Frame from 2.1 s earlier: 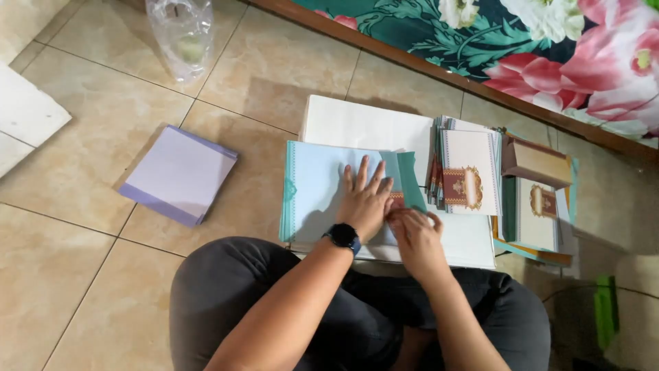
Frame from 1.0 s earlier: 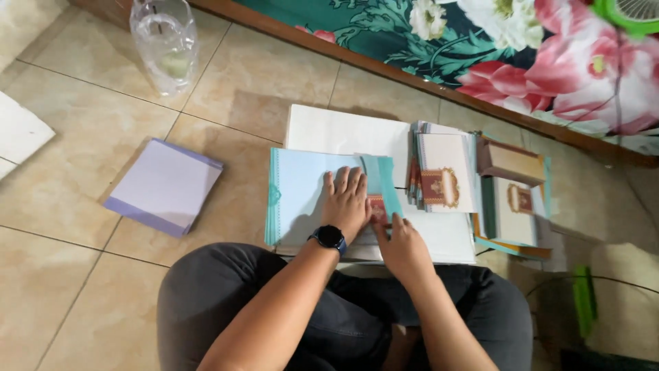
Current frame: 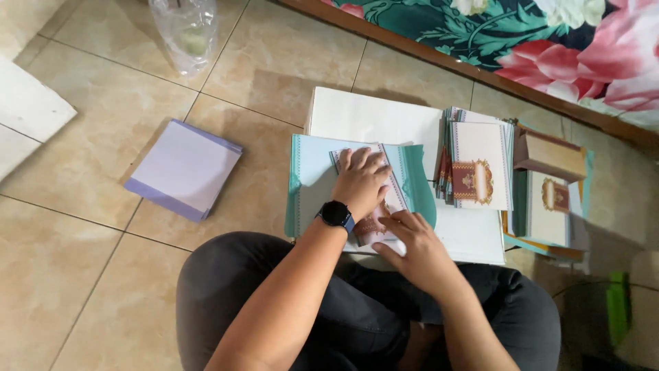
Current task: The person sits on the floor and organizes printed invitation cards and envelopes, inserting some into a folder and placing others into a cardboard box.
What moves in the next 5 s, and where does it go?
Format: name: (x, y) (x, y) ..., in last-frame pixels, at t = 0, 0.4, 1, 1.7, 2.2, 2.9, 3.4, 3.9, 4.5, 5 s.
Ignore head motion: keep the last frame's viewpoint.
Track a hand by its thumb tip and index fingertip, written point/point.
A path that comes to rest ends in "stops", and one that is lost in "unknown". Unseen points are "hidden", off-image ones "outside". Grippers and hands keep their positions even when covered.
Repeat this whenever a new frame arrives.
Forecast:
teal and maroon invitation card: (369, 198) (373, 194) (375, 193) (491, 150) (462, 165) stops
teal and maroon invitation card: hidden hidden hidden (356, 189) (360, 189) (348, 185) (353, 185) (349, 196) (370, 197) (371, 195)
left hand: (389, 186)/(390, 169) (377, 183)/(375, 154) (376, 180)/(373, 150) (388, 181)/(394, 157) (410, 210)/(408, 176) (392, 196)/(393, 169) (393, 192)/(388, 162) (386, 187)/(391, 165) (384, 178)/(391, 163) (376, 179)/(376, 155)
right hand: (374, 248)/(377, 221) (380, 172)/(376, 144) (401, 246)/(407, 219) (530, 181)/(532, 173) (425, 200)/(442, 188) (403, 196)/(395, 170) (399, 248)/(409, 211) (391, 215)/(405, 205) (354, 247)/(356, 215) (381, 185)/(377, 154)

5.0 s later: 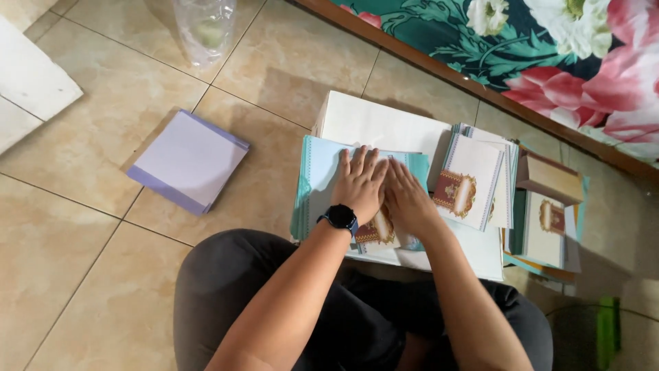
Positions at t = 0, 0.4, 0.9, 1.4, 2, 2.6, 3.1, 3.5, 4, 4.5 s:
teal and maroon invitation card: (379, 204) (377, 204) (380, 208) (476, 183) (468, 186) (497, 183) (492, 180) stops
left hand: (384, 188)/(385, 164) (380, 183)/(382, 159) (378, 181)/(380, 155) (381, 175)/(383, 143) (376, 182)/(385, 149) (382, 185)/(389, 163) (403, 211)/(406, 191) (393, 199)/(402, 179) (395, 199)/(395, 173) (400, 194)/(391, 167)
right hand: (388, 194)/(386, 164) (387, 260)/(399, 217) (391, 220)/(406, 204) (491, 206)/(521, 191) (434, 232)/(434, 194) (444, 213)/(462, 180) (416, 216)/(434, 193) (407, 220)/(402, 203) (397, 223)/(402, 192) (396, 221)/(418, 207)

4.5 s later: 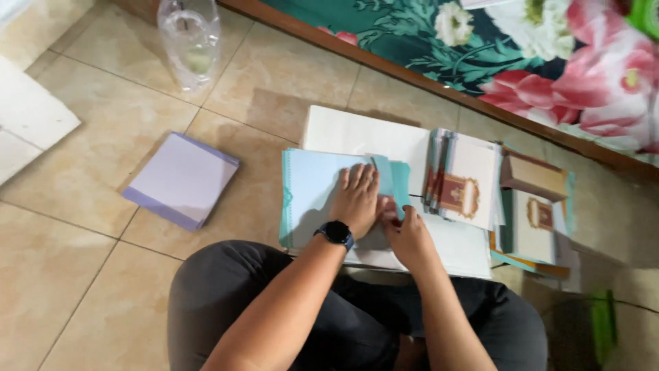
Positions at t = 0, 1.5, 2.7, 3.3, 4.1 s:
teal and maroon invitation card: (342, 201) (365, 214) (365, 210) (480, 183) (477, 178)
left hand: (384, 197)/(375, 173) (377, 196)/(380, 178) (364, 188)/(367, 163) (387, 207)/(390, 186) (388, 194)/(390, 162)
right hand: (382, 224)/(403, 210) (380, 230)/(378, 202) (379, 219)/(394, 210) (509, 202)/(521, 193) (380, 239)/(383, 214)

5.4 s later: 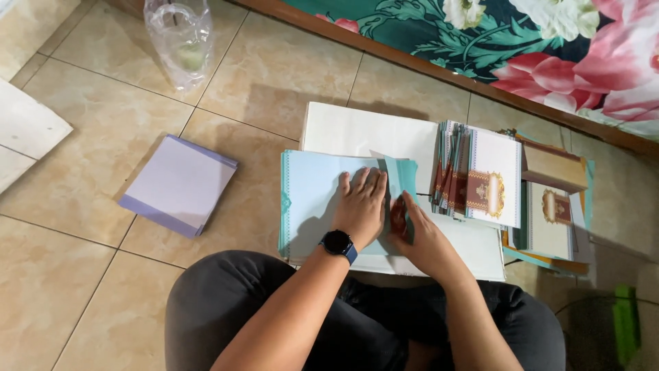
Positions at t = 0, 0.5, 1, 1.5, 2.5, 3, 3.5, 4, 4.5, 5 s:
teal and maroon invitation card: (342, 205) (343, 205) (343, 204) (345, 204) (338, 203) (336, 208) (336, 210) (338, 209) (338, 208) (354, 218)
left hand: (381, 200)/(384, 173) (374, 206)/(389, 179) (377, 211)/(396, 178) (397, 213)/(383, 195) (386, 212)/(394, 180) (386, 212)/(397, 186) (382, 216)/(398, 199) (380, 220)/(401, 210) (392, 214)/(403, 210) (388, 208)/(400, 199)
right hand: (391, 240)/(404, 192) (399, 239)/(415, 188) (403, 239)/(422, 186) (426, 226)/(430, 180) (388, 246)/(396, 210) (385, 243)/(391, 218) (391, 234)/(396, 222) (401, 235)/(400, 224) (398, 237)/(401, 226) (414, 228)/(411, 222)

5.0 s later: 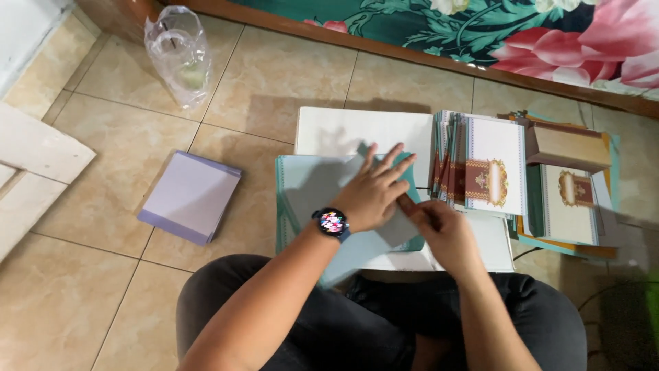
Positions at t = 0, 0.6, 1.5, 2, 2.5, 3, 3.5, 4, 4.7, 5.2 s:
teal and maroon invitation card: (355, 211) (352, 199) (344, 191) (508, 160) stops
teal and maroon invitation card: hidden hidden hidden (354, 195) (350, 198) (340, 199) (346, 196) (372, 192) (380, 191) (383, 191)
left hand: (389, 198)/(400, 188) (369, 201)/(375, 202) (338, 206)/(346, 198) (405, 226)/(405, 193) (394, 202)/(400, 179) (387, 204)/(388, 180) (387, 200)/(387, 173) (382, 181)/(387, 155) (392, 192)/(399, 180) (397, 201)/(403, 171)
right hand: (417, 217)/(415, 211) (391, 233)/(379, 198) (361, 217)/(371, 195) (513, 186)/(555, 166) (399, 229)/(421, 196) (395, 209)/(390, 183) (398, 244)/(404, 219) (412, 209)/(414, 197) (413, 225)/(407, 205) (400, 209)/(397, 189)

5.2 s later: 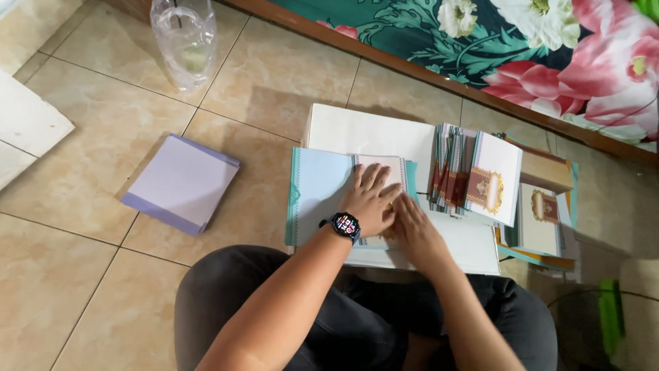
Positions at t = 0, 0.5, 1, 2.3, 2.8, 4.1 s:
teal and maroon invitation card: (381, 203) (378, 204) (381, 206) (484, 179) stops
teal and maroon invitation card: (340, 198) (340, 198) (340, 198) (355, 209) (350, 202) (353, 203)
left hand: (393, 214)/(399, 185) (388, 202)/(391, 176) (388, 200)/(394, 168) (403, 200)/(408, 170) (390, 209)/(392, 184) (396, 190)/(389, 189)
right hand: (397, 221)/(393, 201) (397, 253)/(405, 219) (397, 220)/(413, 214) (402, 235)/(412, 213) (397, 209)/(395, 180) (395, 228)/(405, 212)

